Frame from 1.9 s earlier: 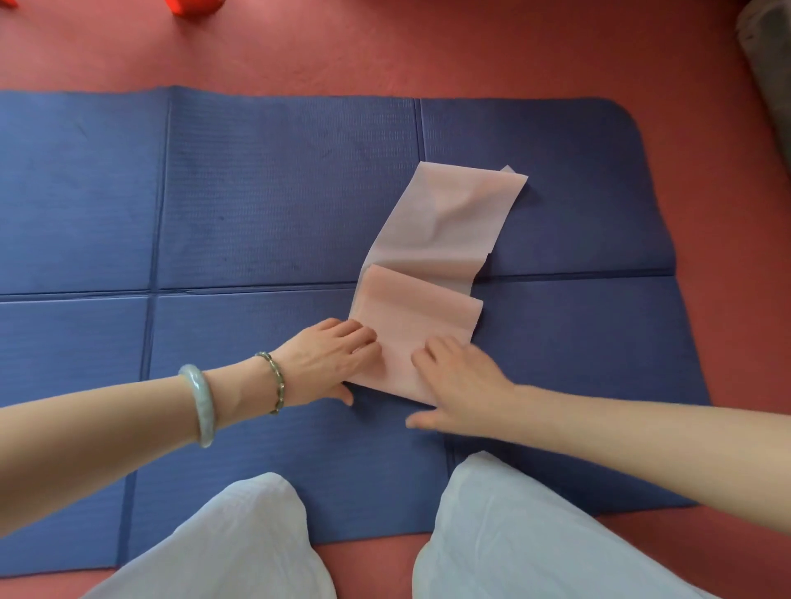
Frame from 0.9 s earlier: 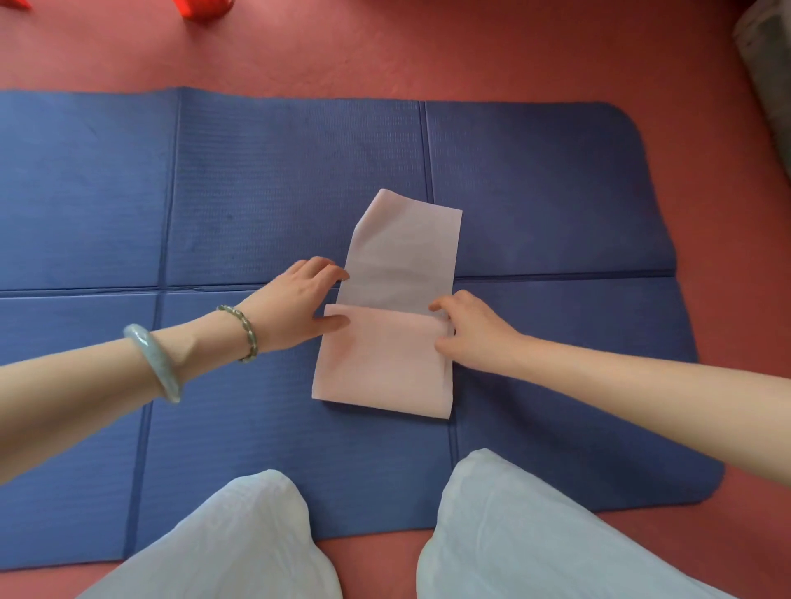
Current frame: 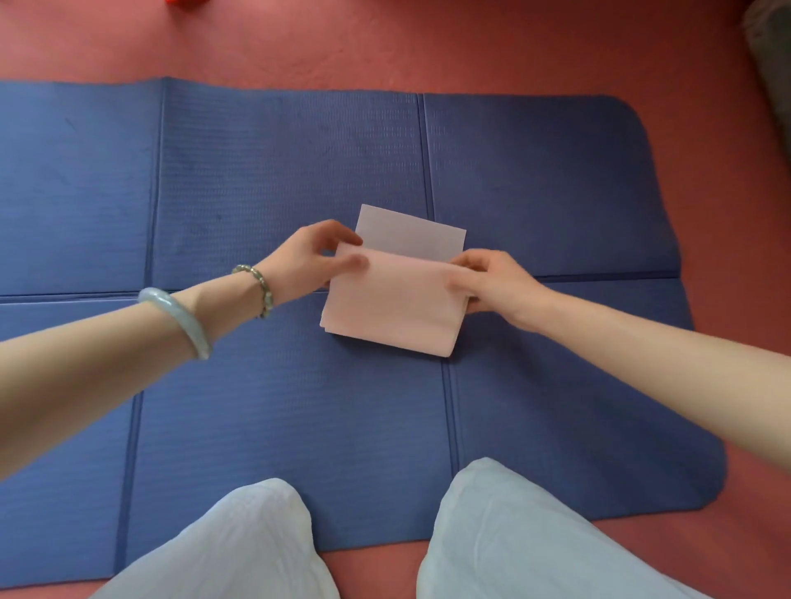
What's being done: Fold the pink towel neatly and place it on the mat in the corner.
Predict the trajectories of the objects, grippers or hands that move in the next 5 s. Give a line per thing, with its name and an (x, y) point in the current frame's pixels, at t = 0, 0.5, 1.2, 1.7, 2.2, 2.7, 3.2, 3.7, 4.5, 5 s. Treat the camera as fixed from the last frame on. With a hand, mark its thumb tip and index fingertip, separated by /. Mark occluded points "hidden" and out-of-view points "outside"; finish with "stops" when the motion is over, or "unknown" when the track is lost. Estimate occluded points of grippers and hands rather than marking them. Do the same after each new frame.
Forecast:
pink towel: (395, 287) (397, 272) (407, 266) (474, 114) hidden hidden hidden outside outside outside
left hand: (365, 256)/(365, 244) (350, 280)/(327, 293) (373, 284)/(373, 284) (380, 66)/(410, 65) unknown
right hand: (447, 282)/(441, 278) (431, 239)/(433, 207) (421, 247)/(430, 245) (539, 130)/(516, 144) unknown

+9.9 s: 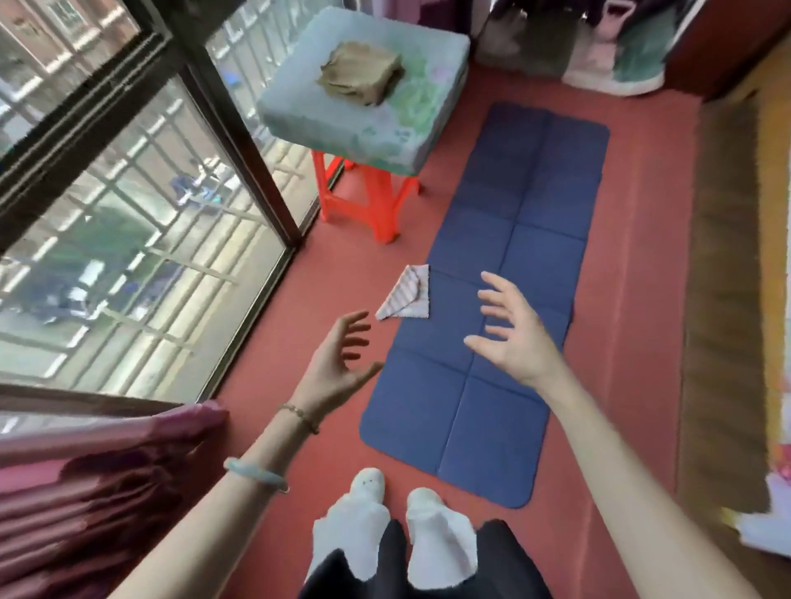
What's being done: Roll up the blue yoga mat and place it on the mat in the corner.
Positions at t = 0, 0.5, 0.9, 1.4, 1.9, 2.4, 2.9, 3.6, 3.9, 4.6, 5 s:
blue yoga mat with green underside: (507, 253) (507, 253) (507, 253) (507, 253) (507, 253) (507, 253) (507, 253) (507, 253) (471, 380) stops
gray and white striped cloth: (408, 295) (408, 295) (408, 295) (408, 295) (357, 278) (355, 288) stops
left hand: (387, 364)/(371, 313) (397, 349)/(397, 327) (404, 341)/(407, 329) (418, 327)/(414, 315) (371, 296)/(361, 285) (411, 376)/(410, 359) (412, 398)/(413, 371) (426, 485)/(430, 459) (431, 471)/(430, 461) (429, 447)/(436, 442) (435, 446)/(437, 437)
right hand: (463, 341)/(478, 277) (431, 356)/(438, 325) (424, 370)/(432, 340) (426, 375)/(431, 347) (425, 375)/(430, 346) (427, 375)/(432, 349) (456, 423)/(455, 402) (455, 498)/(460, 475) (456, 487)/(456, 475) (467, 454)/(470, 450) (461, 466)/(471, 454)

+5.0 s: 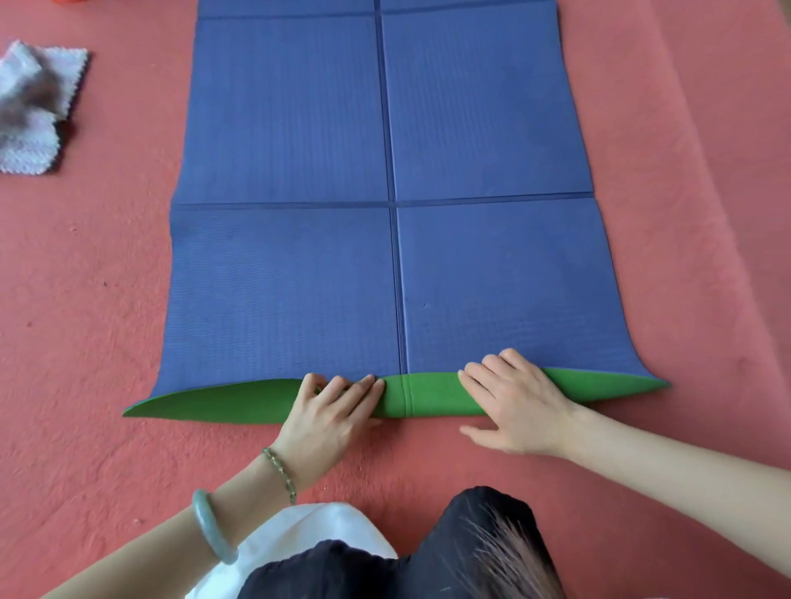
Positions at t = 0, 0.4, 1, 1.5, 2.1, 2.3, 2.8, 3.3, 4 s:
blue yoga mat with green underside: (392, 198) (393, 198) (392, 200) (393, 188) (394, 173) (392, 168) (386, 200) (385, 194) (385, 183)
left hand: (378, 402)/(376, 378) (315, 410)/(350, 385) (332, 396)/(336, 367) (331, 336)/(319, 339) (331, 370)/(329, 338) (321, 358)/(329, 340) (321, 380)/(328, 362) (332, 381)/(318, 359) (339, 351)/(312, 319)
right hand: (462, 416)/(474, 377) (471, 409)/(470, 368) (471, 381)/(500, 375) (461, 333)/(479, 321) (481, 380)/(476, 320) (483, 365)/(474, 325) (460, 379)/(470, 361) (453, 350)/(453, 333) (480, 378)/(466, 305)

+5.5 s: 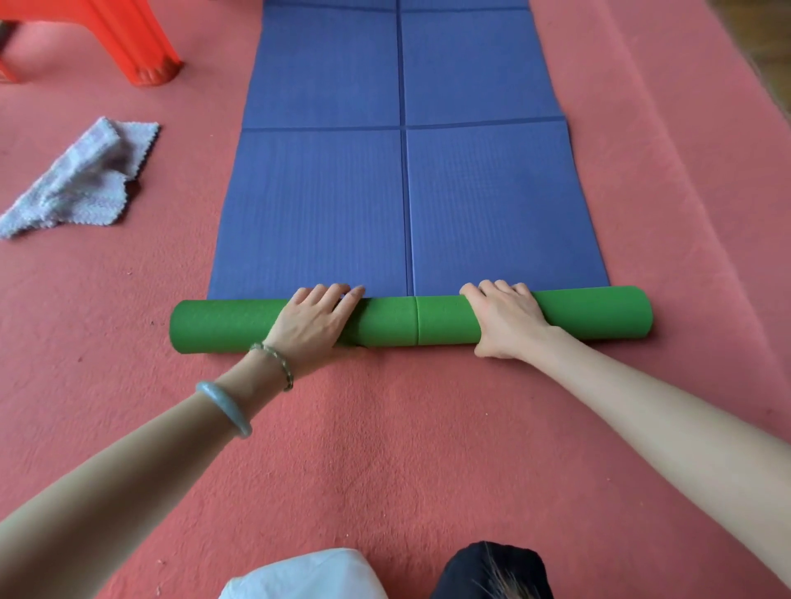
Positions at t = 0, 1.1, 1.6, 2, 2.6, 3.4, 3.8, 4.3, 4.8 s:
blue yoga mat with green underside: (408, 204) (410, 283) (410, 278) (408, 265) (407, 249) (407, 226) (408, 215) (408, 249) (406, 275)
left hand: (357, 359)/(353, 290) (354, 476)/(359, 407) (355, 481)/(360, 397) (357, 431)/(356, 363) (340, 394)/(340, 328) (335, 360)/(338, 285) (331, 348)/(340, 273) (317, 401)/(334, 337) (324, 428)/(346, 368)
right hand: (478, 341)/(463, 291) (497, 471)/(479, 411) (486, 439)/(481, 383) (492, 409)/(456, 337) (487, 380)/(446, 316) (491, 342)/(457, 264) (492, 321)/(465, 261) (496, 380)/(465, 316) (491, 425)/(457, 339)

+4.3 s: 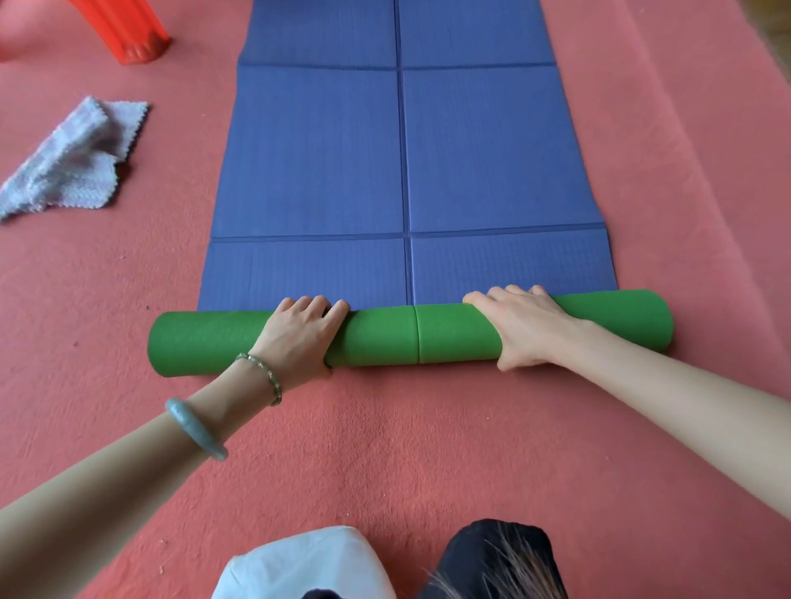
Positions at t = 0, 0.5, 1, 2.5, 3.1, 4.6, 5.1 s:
blue yoga mat with green underside: (407, 228) (404, 255) (403, 247) (407, 260) (408, 258) (406, 229) (408, 264)
left hand: (315, 383)/(332, 319) (323, 409)/(345, 350) (348, 390)/(323, 316) (306, 425)/(327, 352) (332, 391)/(336, 316) (311, 380)/(319, 310) (314, 413)/(331, 355)
right hand: (496, 361)/(465, 297) (491, 405)/(457, 320) (484, 376)/(452, 308) (496, 420)/(465, 338) (477, 402)/(452, 323) (477, 364)/(458, 286) (463, 421)/(449, 324)

